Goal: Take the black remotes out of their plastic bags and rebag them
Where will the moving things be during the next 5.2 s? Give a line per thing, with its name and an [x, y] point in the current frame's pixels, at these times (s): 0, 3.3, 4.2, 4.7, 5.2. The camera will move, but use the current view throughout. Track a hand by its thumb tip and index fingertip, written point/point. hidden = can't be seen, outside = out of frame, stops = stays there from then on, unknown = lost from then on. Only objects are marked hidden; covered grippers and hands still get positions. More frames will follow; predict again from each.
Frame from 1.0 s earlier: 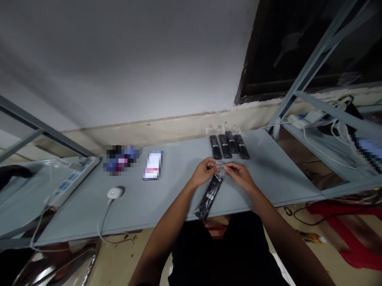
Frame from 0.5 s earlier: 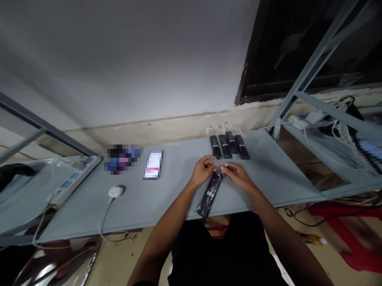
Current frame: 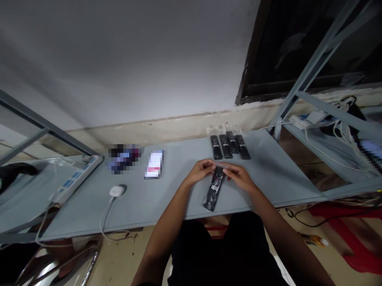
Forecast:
black remote in clear plastic bag: [214, 189] [203, 152] [203, 152] [202, 150] [203, 147]
black remote: [242, 147] [242, 147] [241, 148] [236, 149] [225, 160]
clear plastic bag: [242, 145] [242, 145] [240, 145] [235, 146] [225, 157]
left hand: [217, 168]/[216, 167] [203, 154]/[206, 151] [205, 161]/[209, 154] [204, 160]/[208, 155] [228, 167]/[225, 169]

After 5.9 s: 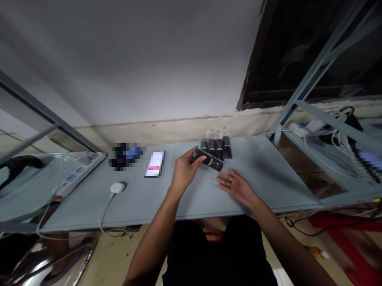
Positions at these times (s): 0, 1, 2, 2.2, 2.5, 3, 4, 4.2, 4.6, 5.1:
black remote: [208, 160] [218, 178] [239, 164] [236, 163] [229, 166] [215, 159] [211, 161] stops
clear plastic bag: [209, 160] [191, 167] [196, 182] [199, 182] [206, 184] stops
left hand: [204, 157]/[200, 148] [209, 175]/[208, 159] [215, 187]/[221, 174] [220, 189]/[223, 175] [222, 179]/[224, 169] [210, 164]/[215, 157] [199, 166]/[203, 158] stops
right hand: [230, 171]/[228, 172] [227, 181]/[224, 176] [236, 162]/[236, 159] [230, 168]/[231, 164] [227, 168]/[229, 167] [218, 160]/[219, 158] [223, 165]/[225, 155] stops

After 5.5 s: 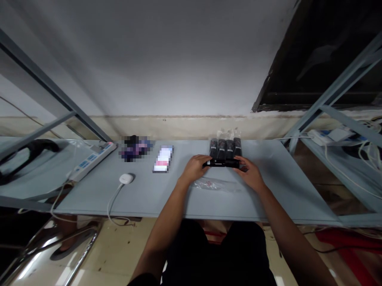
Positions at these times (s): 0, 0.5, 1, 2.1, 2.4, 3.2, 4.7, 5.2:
black remote: [221, 163] [221, 162] [221, 163] [220, 162] [223, 165] [231, 167] [240, 159] [237, 158]
clear plastic bag: [215, 185] [215, 185] [215, 185] [215, 185] [215, 185] [215, 185] [201, 174] [200, 172]
left hand: [208, 166]/[213, 159] [208, 166]/[213, 158] [208, 166]/[213, 158] [209, 166]/[214, 158] [214, 169]/[220, 161] [227, 173]/[232, 167] [226, 174]/[223, 164] [231, 171]/[224, 158]
right hand: [234, 168]/[235, 157] [234, 167]/[235, 156] [234, 167]/[235, 157] [237, 163]/[236, 158] [234, 163]/[232, 163] [232, 168]/[229, 162] [234, 161]/[253, 150] [235, 160]/[250, 150]

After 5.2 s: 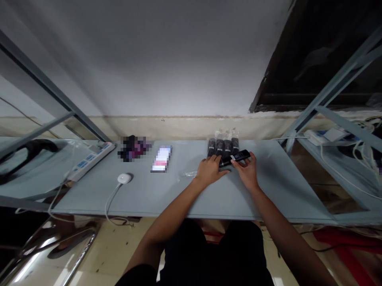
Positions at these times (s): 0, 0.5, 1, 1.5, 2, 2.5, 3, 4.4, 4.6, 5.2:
black remote: [234, 158] [233, 159] [233, 159] [222, 173] [217, 195] [220, 192] [220, 192] [217, 184] [219, 185] [242, 161]
clear plastic bag: [197, 172] [200, 175] [208, 174] [214, 192] [216, 194] [218, 189] [218, 188] [217, 182] [219, 182] [243, 159]
left hand: [228, 171]/[221, 159] [225, 167]/[222, 160] [228, 166]/[227, 162] [222, 167]/[220, 168] [224, 165]/[222, 166] [223, 164]/[218, 159] [220, 160]/[217, 155] [214, 160]/[216, 161] [217, 162]/[218, 162] [215, 161]/[216, 159]
right hand: [233, 160]/[248, 151] [230, 162]/[243, 151] [231, 163]/[241, 150] [228, 167]/[231, 156] [225, 171]/[223, 175] [229, 164]/[229, 156] [225, 165]/[222, 168] [224, 163]/[222, 162] [224, 163]/[222, 165] [243, 149]/[246, 143]

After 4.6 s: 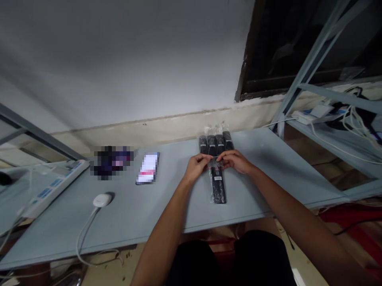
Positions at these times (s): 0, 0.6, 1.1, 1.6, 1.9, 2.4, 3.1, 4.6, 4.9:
black remote: [218, 183] [239, 151] [241, 150] [239, 144] stops
clear plastic bag: [217, 180] [239, 150] [242, 149] [239, 142] stops
black remote: [228, 141] [228, 141] [228, 141] [228, 141] [229, 144] [217, 154] [202, 144] [220, 154] [237, 150]
clear plastic bag: [227, 139] [227, 139] [227, 139] [227, 139] [229, 141] [220, 150] [206, 145] [185, 166] [193, 169]
left hand: [212, 159]/[213, 160] [209, 159]/[210, 156] [209, 161]/[213, 159] [209, 161]/[213, 159] [210, 162]/[214, 160] [221, 165]/[212, 149] [186, 136]/[189, 132] [198, 166]/[203, 157] [208, 174]/[210, 158]
right hand: [219, 158]/[218, 161] [237, 140]/[238, 134] [239, 139]/[240, 140] [230, 159]/[225, 153] [230, 154]/[227, 156] [217, 158]/[216, 158] [223, 146]/[217, 151] [230, 148]/[231, 148] [235, 138]/[236, 141]

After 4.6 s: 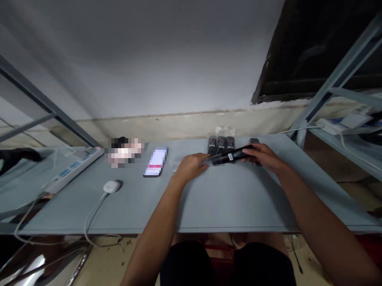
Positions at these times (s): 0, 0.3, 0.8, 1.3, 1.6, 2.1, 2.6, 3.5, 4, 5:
black remote: [230, 156] [249, 154] [239, 151] [229, 145] [227, 153] [224, 155] [212, 151] [220, 152] stops
clear plastic bag: [192, 164] [200, 168] [202, 170] [210, 174] [214, 179] stops
left hand: [206, 166]/[211, 157] [215, 175]/[218, 159] [221, 178]/[224, 164] [226, 182]/[231, 172] [226, 167]/[230, 155] [215, 161]/[222, 154] [204, 157]/[210, 149] [203, 157]/[210, 150] stops
right hand: [242, 150]/[242, 151] [248, 140]/[249, 144] [231, 159]/[232, 153] [232, 152]/[232, 144] [230, 160]/[226, 151] [229, 158]/[229, 154] [239, 152]/[242, 150] [238, 158]/[233, 145] [238, 159]/[233, 147] [236, 159]/[233, 149]

